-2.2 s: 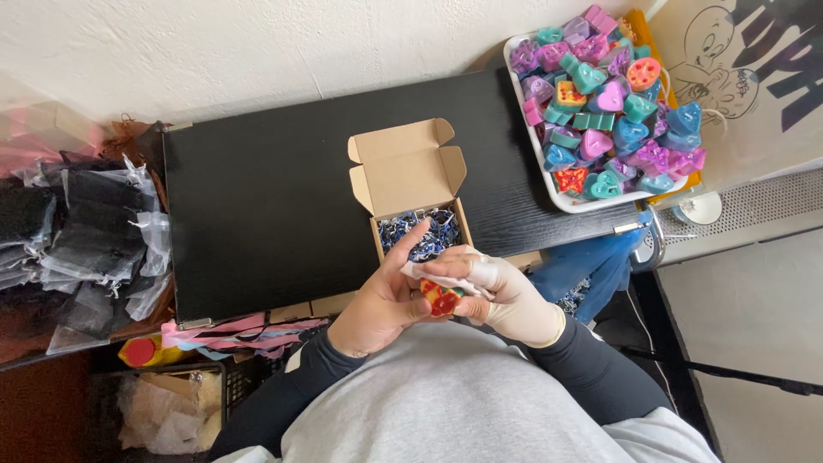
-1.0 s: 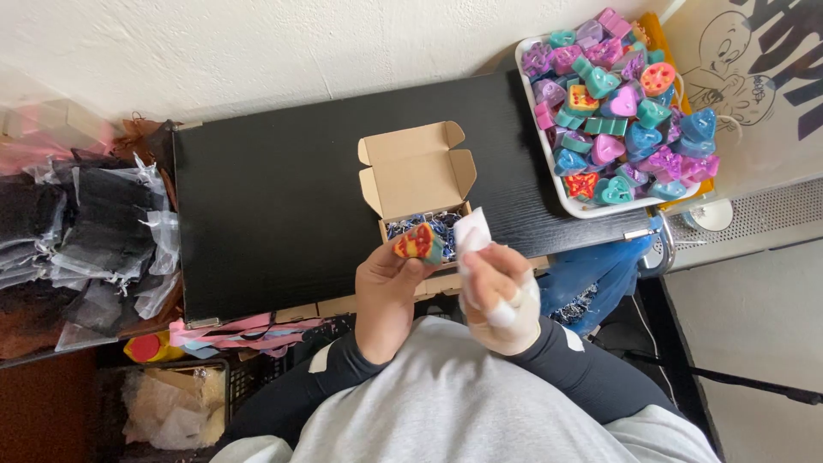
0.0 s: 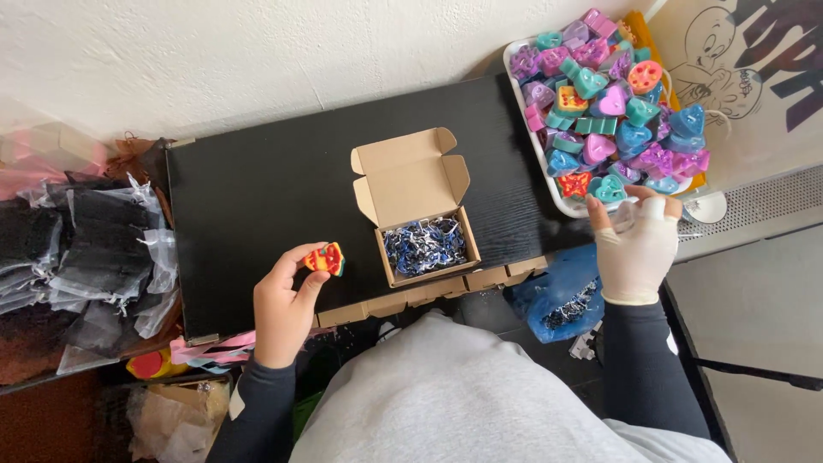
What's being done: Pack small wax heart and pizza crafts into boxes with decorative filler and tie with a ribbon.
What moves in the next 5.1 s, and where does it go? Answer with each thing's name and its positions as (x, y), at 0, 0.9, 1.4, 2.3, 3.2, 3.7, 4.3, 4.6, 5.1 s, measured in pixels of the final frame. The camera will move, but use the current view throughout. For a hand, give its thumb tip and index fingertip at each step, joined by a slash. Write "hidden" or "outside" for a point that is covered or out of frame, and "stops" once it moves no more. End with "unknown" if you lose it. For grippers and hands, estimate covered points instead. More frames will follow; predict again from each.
teal wax heart: (607, 189) (471, 269) (411, 291) (423, 306) (434, 307) (435, 317) (323, 297) (297, 287) (304, 281)
white wiping cloth: (624, 216) (496, 280) (442, 315) (422, 302) (434, 312) (430, 367) (467, 286) (479, 238) (483, 211)
left hand: (330, 268)/(320, 246) (347, 278)/(344, 252) (407, 302)/(414, 265) (426, 300)/(418, 249) (434, 320)/(429, 293) (426, 336)/(442, 297) (355, 304)/(329, 278) (325, 291)/(296, 275) (298, 277)/(269, 258)
right hand: (594, 200)/(622, 197) (461, 287)/(494, 247) (438, 348)/(451, 296) (460, 293)/(444, 276) (474, 297)/(435, 257) (457, 322)/(426, 308) (507, 275)/(518, 233) (519, 232)/(526, 226) (503, 215)/(528, 198)

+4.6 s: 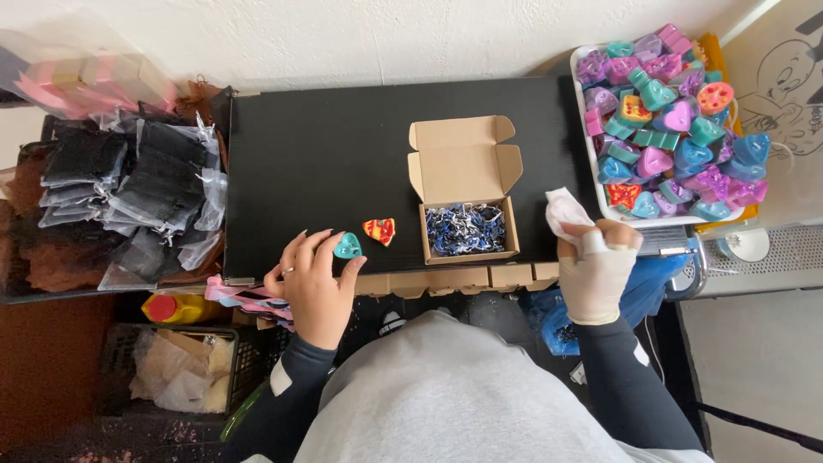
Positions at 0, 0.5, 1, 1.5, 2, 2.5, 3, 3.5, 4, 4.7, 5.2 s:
red and yellow pizza wax heart: (379, 230) (379, 230) (379, 230) (379, 230) (379, 230) (379, 230) (379, 230) (379, 230) (379, 230) (379, 230) (413, 238)
white wiping cloth: (566, 213) (561, 194) (581, 190) stops
black organza pouch: hidden hidden hidden hidden (181, 201) (164, 195) (412, 294) (415, 293) (418, 315) (359, 282) (355, 278)
grey organza pouch: hidden hidden hidden hidden hidden hidden (389, 228) (408, 238) (401, 227) (356, 240) (326, 248)
left hand: (365, 258)/(339, 238) (342, 240)/(316, 217) (229, 202)/(221, 188) (213, 203)/(171, 180) (197, 194)/(185, 196) (195, 188)/(189, 180) (397, 256)/(386, 248) (408, 264)/(401, 266) (408, 269)/(405, 272) (379, 304)/(372, 287) (368, 296)/(352, 274)
right hand: (566, 234)/(575, 228) (549, 216)/(578, 203) (568, 209)/(572, 204) (549, 207)/(555, 206) (549, 206)/(554, 205) (560, 211)/(565, 213) (460, 249)/(459, 236) (438, 294)/(452, 285) (424, 303)/(438, 278) (388, 262)/(385, 230) (388, 290)/(366, 209)

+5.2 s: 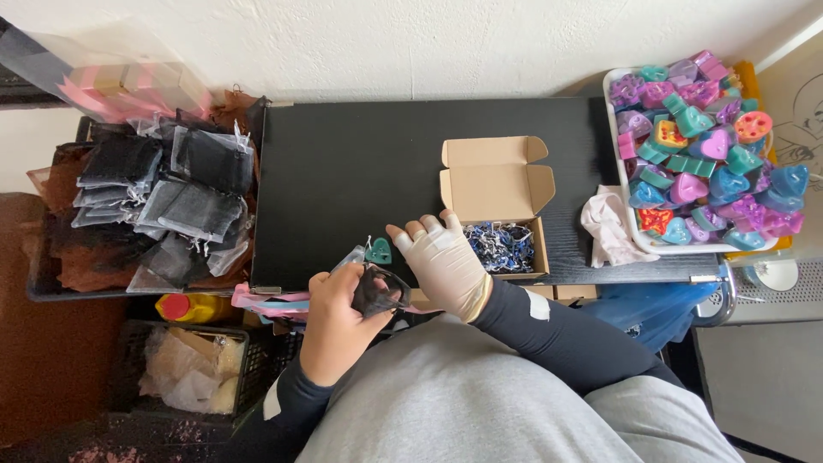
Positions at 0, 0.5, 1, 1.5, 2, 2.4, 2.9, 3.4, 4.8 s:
red and yellow pizza wax heart: (443, 258) (480, 267) (477, 287) (458, 299) (442, 292) (436, 301) (430, 311) (413, 309) (487, 265)
black organza pouch: (379, 291) (424, 291) (446, 296) (449, 301) (442, 293) (449, 299) (443, 300) (429, 303) (485, 259)
grey organza pouch: (352, 260) (387, 247) (408, 251) (436, 265) hidden hidden hidden hidden hidden
left hand: (391, 310)/(377, 287) (426, 305)/(418, 276) (449, 308)/(443, 279) (458, 329)/(452, 285) (467, 323)/(445, 282) (471, 332)/(441, 292) (433, 268)/(443, 283) (385, 245)/(403, 253) (472, 265)/(464, 265)
right hand: (409, 304)/(392, 223) (473, 300)/(470, 243) (476, 321)/(467, 271) (458, 339)/(468, 283) (458, 341)/(451, 290) (457, 312)/(471, 299) (457, 313)/(472, 302) (481, 346)/(501, 329) (480, 245)/(483, 237)

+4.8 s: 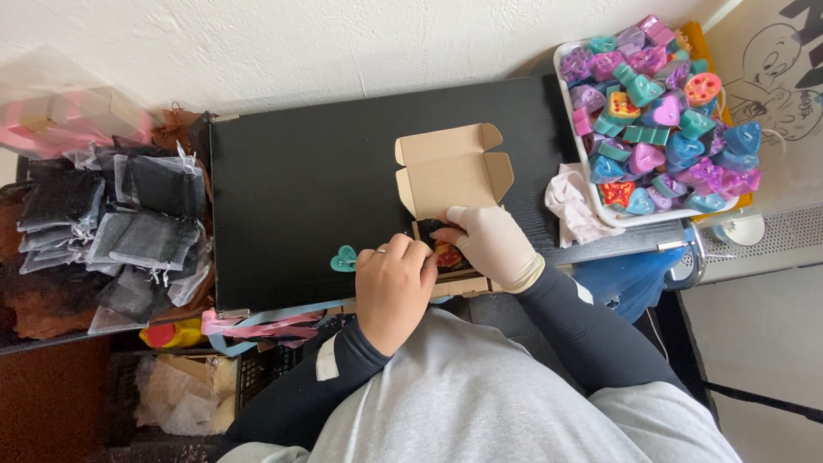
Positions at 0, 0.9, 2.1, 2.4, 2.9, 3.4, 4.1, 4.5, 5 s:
red and yellow pizza wax heart: (447, 255) (441, 252) (441, 238) stops
teal wax heart: (343, 260) (343, 260) (395, 290) (431, 295) (441, 302) (437, 282) (447, 272) (438, 274) (421, 278)
black organza pouch: (444, 250) (440, 248) (437, 231) stops
grey organza pouch: hidden (341, 269) (342, 236) (389, 255) (395, 274) (407, 281) (415, 279) (413, 279) (412, 293)
left hand: (432, 256)/(424, 258) (379, 294)/(376, 286) (413, 316)/(392, 265) (438, 332)/(415, 262) (384, 256)/(388, 243) (403, 264)/(396, 244) (401, 266)/(402, 251) (402, 269)/(407, 250) (396, 266)/(420, 260)
right hand: (439, 235)/(442, 226) (437, 265)/(425, 241) (430, 275)/(428, 241) (442, 318)/(414, 250) (443, 331)/(420, 289) (432, 306)/(433, 257) (441, 313)/(439, 253) (436, 315)/(433, 252) (433, 303)/(428, 271)

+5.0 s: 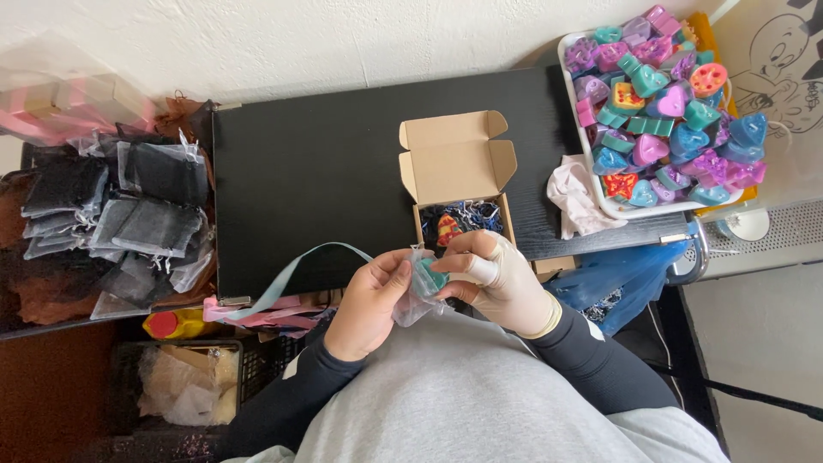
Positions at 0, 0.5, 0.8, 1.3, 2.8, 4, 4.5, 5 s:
teal wax heart: (428, 275) (413, 296) (408, 299) (402, 296) (495, 226) (485, 235) (486, 235) (472, 236)
grey organza pouch: (419, 291) (416, 291) (414, 294) (414, 281) (495, 223) (485, 228) (487, 229) (475, 235)
left hand: (403, 263)/(427, 257) (403, 258)/(426, 259) (408, 261)/(420, 263) (398, 251)/(406, 252) (440, 266)/(439, 256) (481, 249)/(487, 226) (483, 252)/(482, 234) (464, 261)/(429, 214)
right hand: (440, 302)/(437, 269) (429, 307)/(431, 281) (437, 298)/(436, 282) (433, 310)/(445, 270) (505, 205)/(505, 197) (503, 270)/(486, 252) (482, 284)/(500, 250) (536, 224)/(534, 194)

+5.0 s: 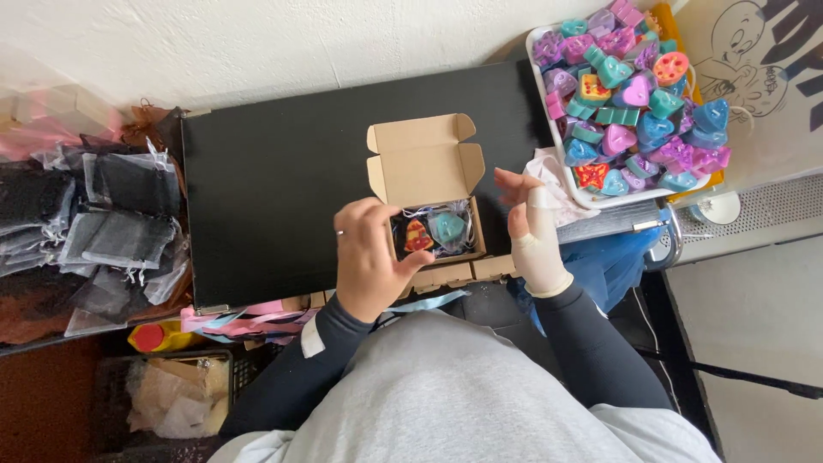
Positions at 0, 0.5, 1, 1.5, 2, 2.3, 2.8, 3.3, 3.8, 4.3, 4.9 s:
small cardboard box: (430, 199) (429, 218) (430, 258) (423, 256) (415, 269) (414, 260) (391, 235) (379, 225) stops
pink ribbon: hidden hidden hidden hidden hidden hidden hidden (193, 336) (198, 333) (189, 340) (283, 318)
left hand: (440, 253)/(402, 208) (430, 270)/(349, 190) (403, 273)/(400, 231) (414, 289)/(352, 214) (396, 283)/(382, 244) (404, 288)/(394, 273) (349, 293)/(336, 272) (194, 343)/(173, 324) (194, 339)/(173, 320) (174, 346)/(170, 337) (309, 336)/(300, 347)
right hand: (509, 213)/(507, 183) (492, 238)/(471, 171) (461, 292)/(469, 233) (454, 284)/(487, 200) (455, 294)/(463, 228) (445, 277)/(458, 260) (419, 269)/(397, 246) (399, 270)/(390, 232) (397, 272)/(388, 231) (400, 268)/(392, 229) (390, 289)/(378, 264)

